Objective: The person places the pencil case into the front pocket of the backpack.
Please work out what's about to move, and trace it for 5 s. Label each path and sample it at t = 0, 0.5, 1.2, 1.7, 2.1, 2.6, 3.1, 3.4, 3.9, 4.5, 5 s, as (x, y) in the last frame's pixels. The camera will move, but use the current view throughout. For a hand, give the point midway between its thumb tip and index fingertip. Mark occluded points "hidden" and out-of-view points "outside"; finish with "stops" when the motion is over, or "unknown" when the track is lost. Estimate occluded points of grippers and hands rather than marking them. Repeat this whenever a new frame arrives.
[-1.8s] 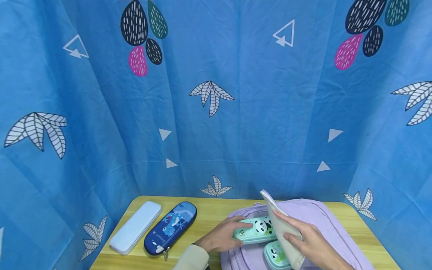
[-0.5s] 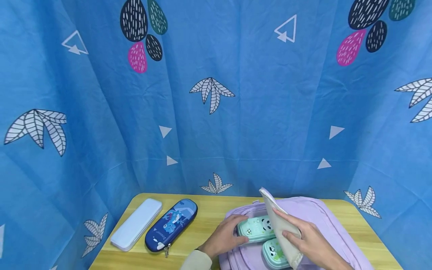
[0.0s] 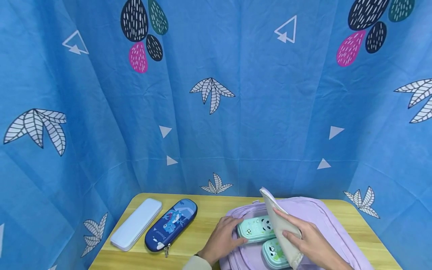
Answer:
mint green panda pencil case: (258, 229) (260, 228) (263, 227) stops
left hand: (247, 228) (250, 228) (258, 226) (263, 225) (265, 225) (266, 224) (259, 223) (251, 223) (237, 221) (215, 220) (199, 221)

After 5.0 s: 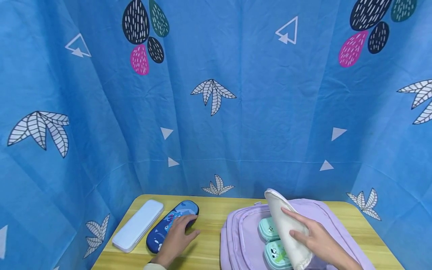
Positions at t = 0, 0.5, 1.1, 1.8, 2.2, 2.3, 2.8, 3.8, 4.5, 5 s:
dark blue dinosaur pencil case: (173, 224) (173, 224) (173, 224) (174, 225) (174, 225) (174, 225) (174, 226) (173, 225) (181, 223) (192, 225)
left hand: (201, 222) (189, 223) (178, 227) (171, 231) (171, 233) (170, 234) (170, 236) (168, 233) (175, 230) (184, 232)

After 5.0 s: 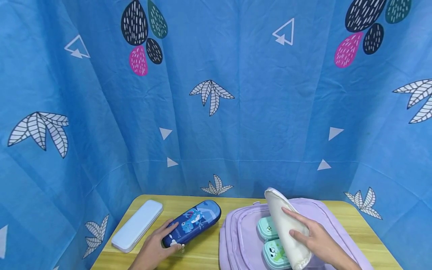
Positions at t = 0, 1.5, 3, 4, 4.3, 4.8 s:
dark blue dinosaur pencil case: (191, 224) (229, 240) (251, 248) (262, 247) stops
left hand: (183, 232) (215, 243) (236, 249) (256, 248) (257, 248) (250, 245)

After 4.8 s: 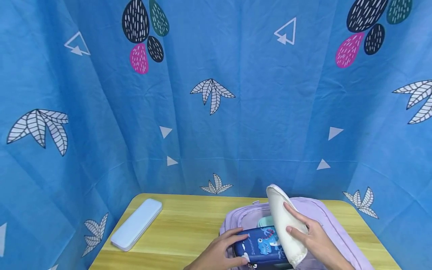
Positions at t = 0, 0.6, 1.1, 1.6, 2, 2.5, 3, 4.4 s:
dark blue dinosaur pencil case: (261, 246) (261, 246) (260, 246) (261, 245) (264, 244) (269, 243) stops
left hand: (250, 244) (243, 244) (239, 245) (242, 243) (250, 241) (260, 239) (265, 238) (244, 233)

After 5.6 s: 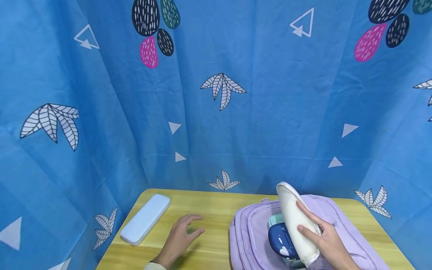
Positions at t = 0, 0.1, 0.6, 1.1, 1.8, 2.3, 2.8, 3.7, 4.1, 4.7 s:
left hand: (206, 222) (201, 222) (183, 221) (163, 221) (149, 224) (145, 225) (144, 226) (143, 229) (142, 229) (144, 227)

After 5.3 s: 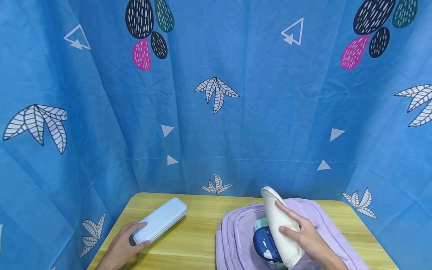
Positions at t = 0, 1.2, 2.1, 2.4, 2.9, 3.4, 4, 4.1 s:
pale blue pencil case: (159, 222) (193, 223) (217, 223) (221, 223) (221, 224) (223, 224) (227, 224) (227, 224)
lilac backpack: (292, 236) (277, 237) (272, 237) stops
left hand: (152, 230) (183, 229) (203, 227) (207, 227) (208, 226) (211, 225) (219, 225) (221, 225)
right hand: (278, 211) (265, 214) (261, 216) (260, 216) stops

